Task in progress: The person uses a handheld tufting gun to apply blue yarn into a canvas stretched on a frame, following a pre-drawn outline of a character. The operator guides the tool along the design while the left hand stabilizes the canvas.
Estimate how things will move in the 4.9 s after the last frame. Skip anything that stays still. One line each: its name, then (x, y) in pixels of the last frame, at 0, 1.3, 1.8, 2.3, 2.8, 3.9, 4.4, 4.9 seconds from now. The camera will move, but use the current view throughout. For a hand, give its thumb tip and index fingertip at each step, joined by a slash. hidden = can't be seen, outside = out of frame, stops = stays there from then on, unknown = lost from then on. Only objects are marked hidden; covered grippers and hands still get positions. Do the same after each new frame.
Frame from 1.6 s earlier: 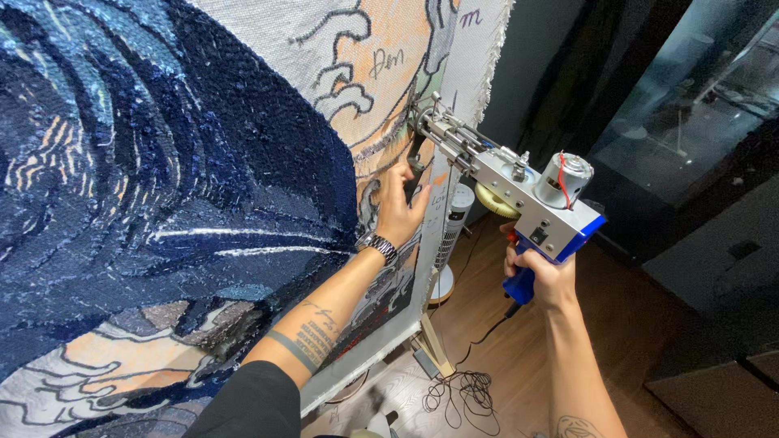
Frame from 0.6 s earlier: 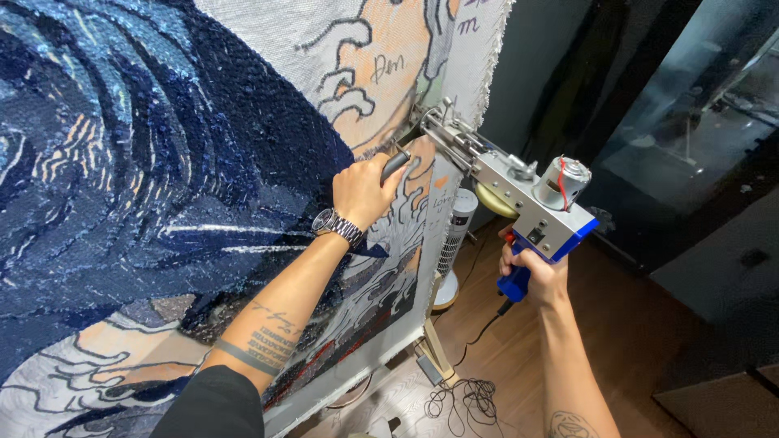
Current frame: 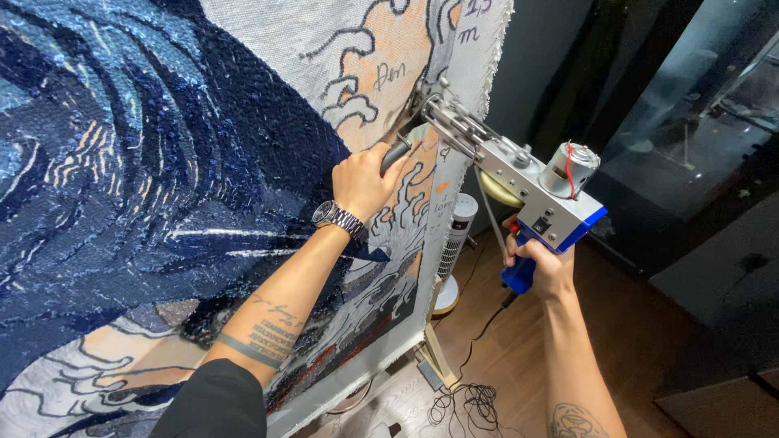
silver and blue tufting gun: (520, 185) (557, 214) (546, 219) (536, 213) (519, 201) (516, 217) (541, 220) (528, 211)
left hand: (403, 162)/(389, 159) (506, 190)/(490, 170) (485, 206)/(478, 200) (477, 210)/(470, 204) (469, 201)/(460, 191) (472, 201)/(454, 189) (479, 202)/(472, 199) (471, 201)/(464, 198)
right hand: (517, 250)/(506, 223) (550, 289)/(539, 245) (545, 291)/(530, 250) (533, 279)/(521, 246) (520, 266)/(511, 233) (511, 276)/(509, 261) (538, 285)/(535, 267) (529, 273)/(524, 251)

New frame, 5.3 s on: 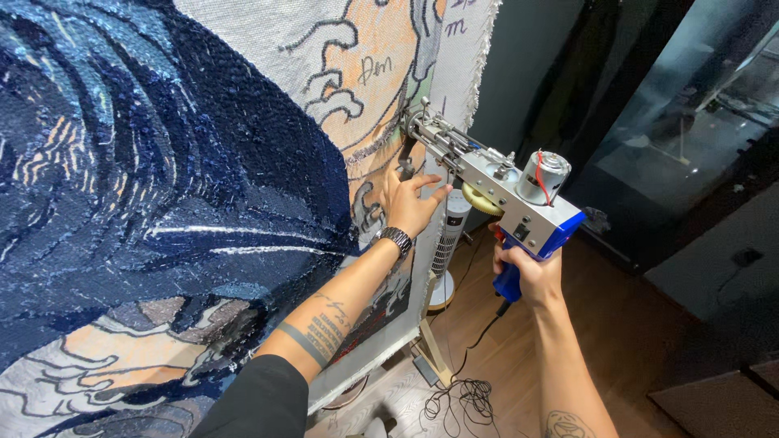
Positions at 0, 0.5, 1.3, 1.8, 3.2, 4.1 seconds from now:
silver and blue tufting gun: (502, 191) (499, 193) (503, 176) (511, 169) (525, 212) (509, 198)
left hand: (451, 190)/(441, 177) (398, 186)/(401, 184) (395, 167)/(398, 164) (397, 158)/(402, 156) (460, 201)/(453, 197) (453, 196)/(444, 187)
right hand: (500, 252)/(497, 231) (495, 251)/(490, 232) (496, 241)/(487, 218) (502, 239)/(491, 210) (520, 276)/(514, 248) (507, 258)/(504, 240)

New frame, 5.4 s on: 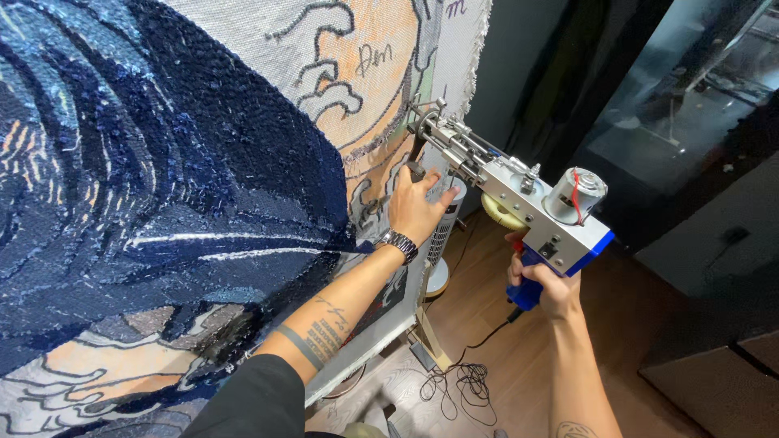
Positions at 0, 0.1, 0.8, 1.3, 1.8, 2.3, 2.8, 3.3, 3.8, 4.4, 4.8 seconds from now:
silver and blue tufting gun: (522, 204) (530, 210) (529, 210) (527, 205) (523, 199) (502, 191) (506, 192) (511, 181) (514, 168) (536, 177) (569, 197)
left hand: (455, 194)/(438, 178) (463, 197)/(447, 182) (462, 198)/(443, 181) (456, 195)/(439, 180) (453, 194)/(437, 177) (413, 182)/(422, 174) (397, 173)/(398, 175) (399, 163)/(401, 167) (399, 153)/(402, 156) (465, 172)/(445, 150) (484, 167)/(481, 159)
right hand: (520, 271)/(511, 245) (528, 277)/(519, 253) (529, 276)/(519, 249) (528, 271)/(517, 243) (526, 264)/(515, 235) (503, 247)/(499, 232) (501, 250)/(495, 236) (504, 245)/(500, 230) (507, 235)/(500, 216) (530, 252)/(520, 218) (555, 278)/(550, 240)

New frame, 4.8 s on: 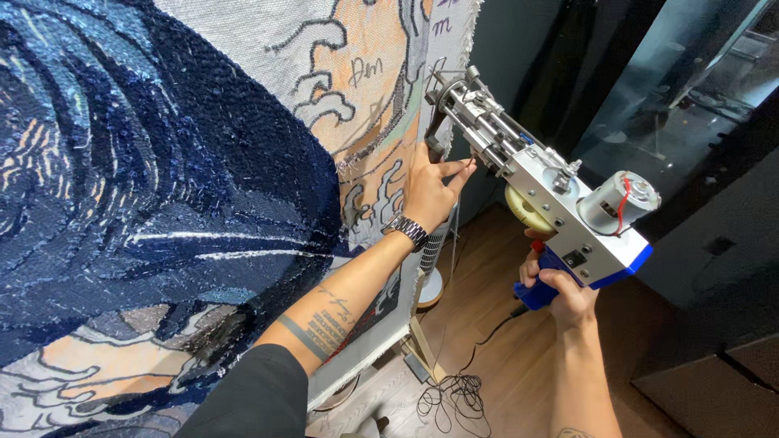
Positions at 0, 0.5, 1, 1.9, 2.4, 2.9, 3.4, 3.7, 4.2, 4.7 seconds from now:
silver and blue tufting gun: (548, 198) (528, 203) (517, 197) (541, 206) (535, 206) (521, 199) (511, 191) (498, 185) (489, 185) (503, 188)
left hand: (470, 171)/(467, 163) (457, 191)/(454, 187) (449, 193)/(446, 188) (407, 108)/(413, 128) (419, 170)/(409, 163) (441, 167)/(442, 171) (440, 169)/(438, 168) (435, 163)/(427, 166) (433, 160)/(420, 166) (449, 163)/(434, 164)
right hand: (536, 274)/(532, 239) (528, 271)/(517, 238) (519, 261)/(510, 233) (539, 273)/(528, 238) (535, 272)/(524, 243) (525, 258)/(519, 234) (512, 249)/(507, 230) (498, 244)/(491, 220) (487, 242)/(483, 236) (504, 247)/(495, 223)

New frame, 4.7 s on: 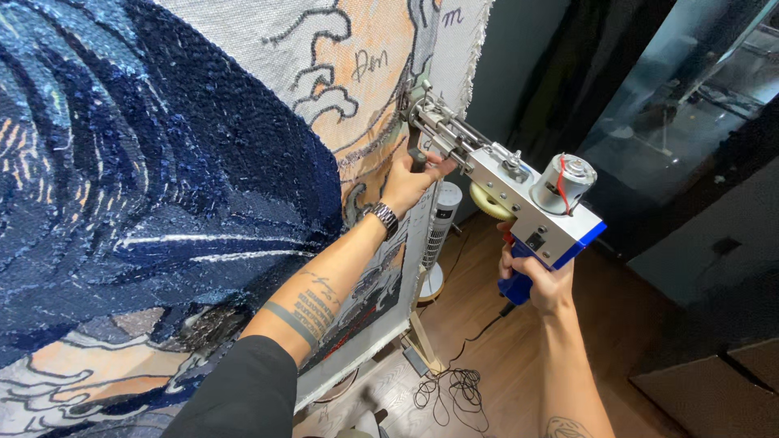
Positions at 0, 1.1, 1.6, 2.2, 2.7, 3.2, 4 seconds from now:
silver and blue tufting gun: (511, 193) (536, 207) (527, 201) (498, 188) (502, 196) (488, 202) (498, 187)
left hand: (454, 165)/(439, 164) (467, 185)/(463, 178) (462, 180)/(456, 173) (413, 165)/(404, 183) (400, 165)/(383, 174) (386, 159)/(374, 158) (391, 147)/(377, 148)
right hand: (512, 259)/(503, 233) (538, 278)/(525, 243) (529, 265)/(524, 239) (494, 245)/(517, 214) (493, 248)/(487, 246) (483, 259)/(476, 247) (492, 253)/(482, 233)

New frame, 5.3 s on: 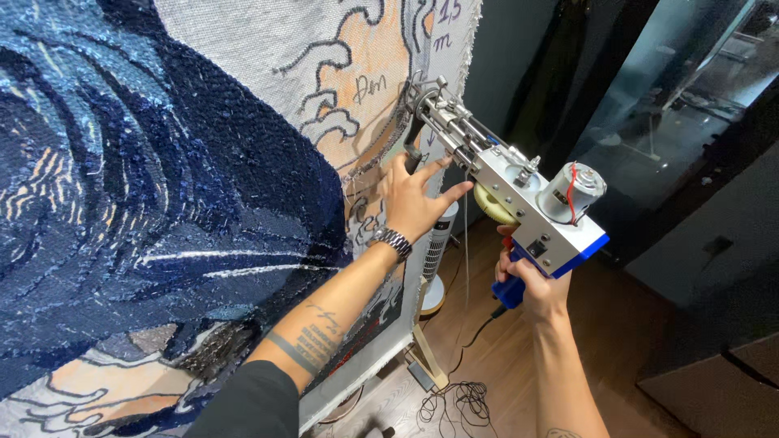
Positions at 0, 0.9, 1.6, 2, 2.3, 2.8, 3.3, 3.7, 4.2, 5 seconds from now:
silver and blue tufting gun: (515, 197) (536, 219) (531, 224) (523, 216) (515, 211) (506, 207) (487, 203) (488, 201) (489, 201) (493, 195)
left hand: (470, 189)/(448, 165) (473, 192)/(470, 189) (465, 206)/(462, 203) (461, 214)/(457, 209) (455, 213)/(452, 208) (452, 207)/(447, 201) (443, 200)/(435, 191) (426, 193)/(420, 183) (418, 190)/(410, 179) (419, 187)/(412, 171)
right hand: (507, 264)/(501, 240) (526, 295)/(521, 270) (524, 293)/(515, 262) (521, 285)/(510, 254) (516, 278)/(505, 251) (508, 264)/(501, 243) (502, 256)/(514, 236) (492, 266)/(485, 252) (484, 257)/(485, 254) (493, 254)/(485, 234)

